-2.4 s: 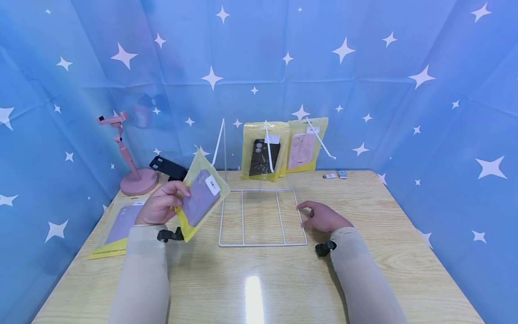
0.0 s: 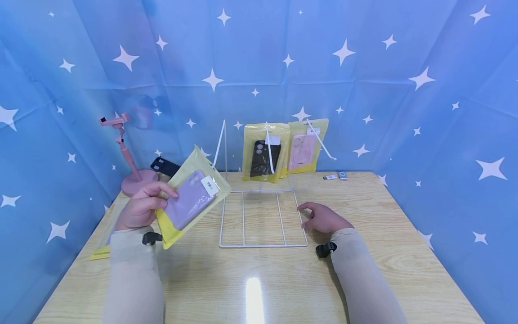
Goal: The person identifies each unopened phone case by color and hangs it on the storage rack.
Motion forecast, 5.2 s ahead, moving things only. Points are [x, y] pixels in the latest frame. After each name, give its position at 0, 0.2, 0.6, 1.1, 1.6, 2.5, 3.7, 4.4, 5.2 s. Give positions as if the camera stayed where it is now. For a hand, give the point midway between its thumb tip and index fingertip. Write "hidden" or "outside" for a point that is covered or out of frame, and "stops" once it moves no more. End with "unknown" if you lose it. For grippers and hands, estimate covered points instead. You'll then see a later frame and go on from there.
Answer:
purple phone case in yellow packaging: [190, 197] [191, 198] [192, 198] [192, 198] [199, 189] [214, 175] [217, 157] [226, 149] [226, 149]
left hand: [176, 200] [177, 200] [177, 201] [177, 200] [187, 195] [206, 187] [208, 178] [196, 176] [137, 200]

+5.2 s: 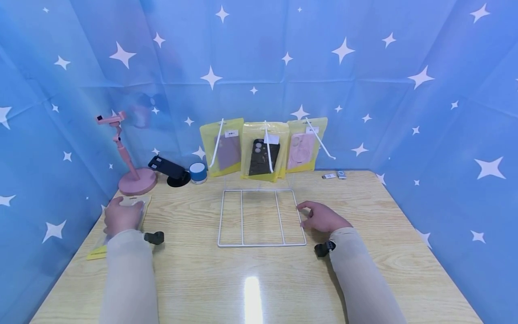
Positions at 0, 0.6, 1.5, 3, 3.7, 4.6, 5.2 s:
purple phone case in yellow packaging: [121, 226] [129, 224] [138, 221] [172, 190] [173, 185] [167, 172] [166, 162]
left hand: [134, 199] [137, 210] [149, 208] [167, 186] [171, 181] [174, 178] [170, 175]

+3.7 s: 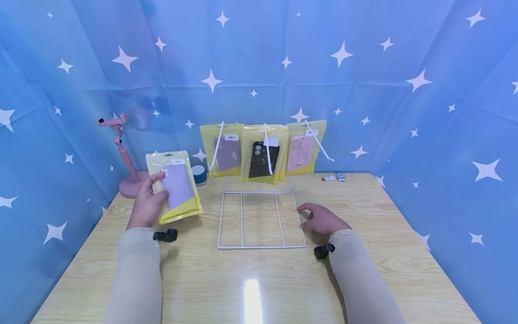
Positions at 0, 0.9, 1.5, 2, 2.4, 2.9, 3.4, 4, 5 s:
purple phone case in yellow packaging: [174, 186] [167, 173] [165, 162] [167, 163] [179, 175] [191, 189] [197, 195] [198, 197] [200, 198]
left hand: [171, 183] [174, 180] [171, 177] [171, 181] [175, 193] [182, 202] [187, 204] stops

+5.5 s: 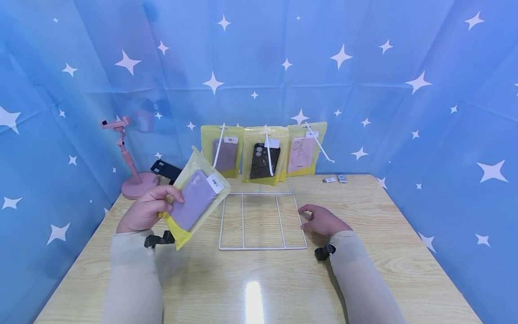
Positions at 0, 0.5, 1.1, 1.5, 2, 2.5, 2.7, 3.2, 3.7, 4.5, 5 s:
purple phone case in yellow packaging: [194, 198] [196, 199] [200, 198] [206, 192] [208, 185] [211, 179] [212, 175] [216, 172] [216, 168] [216, 163] [217, 161]
left hand: [181, 206] [181, 206] [187, 205] [193, 202] [199, 196] [205, 191] [207, 191] [208, 190] [209, 187] [207, 181] [212, 183]

